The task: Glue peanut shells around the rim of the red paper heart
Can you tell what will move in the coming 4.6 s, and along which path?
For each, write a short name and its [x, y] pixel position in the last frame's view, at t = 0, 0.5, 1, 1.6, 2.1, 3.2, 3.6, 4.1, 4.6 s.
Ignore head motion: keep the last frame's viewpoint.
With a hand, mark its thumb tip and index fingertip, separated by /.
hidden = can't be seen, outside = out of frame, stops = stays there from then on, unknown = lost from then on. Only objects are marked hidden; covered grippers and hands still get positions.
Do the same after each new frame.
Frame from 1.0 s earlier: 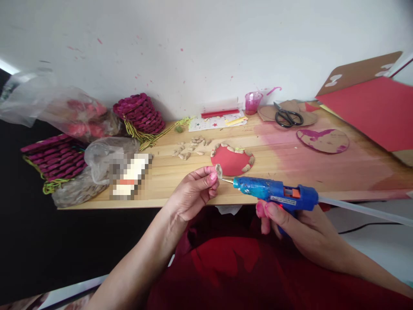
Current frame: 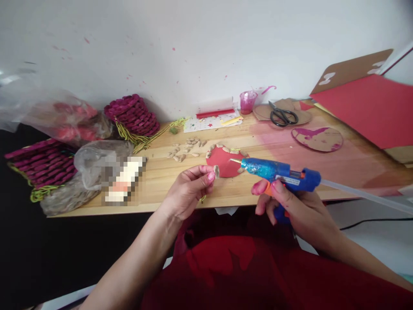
blue hot glue gun: [283, 177] [278, 158] [266, 156] stops
left hand: [217, 175]/[213, 174] [227, 173]/[232, 174] [229, 172]/[233, 174] [230, 171]/[233, 174] [232, 171]/[233, 175] [227, 170]/[231, 170] [230, 171]/[232, 172] [231, 171]/[232, 174] [224, 169]/[230, 167]
right hand: [269, 182]/[259, 193] [271, 158]/[262, 166] [257, 158]/[250, 165] [255, 159]/[249, 166] stops

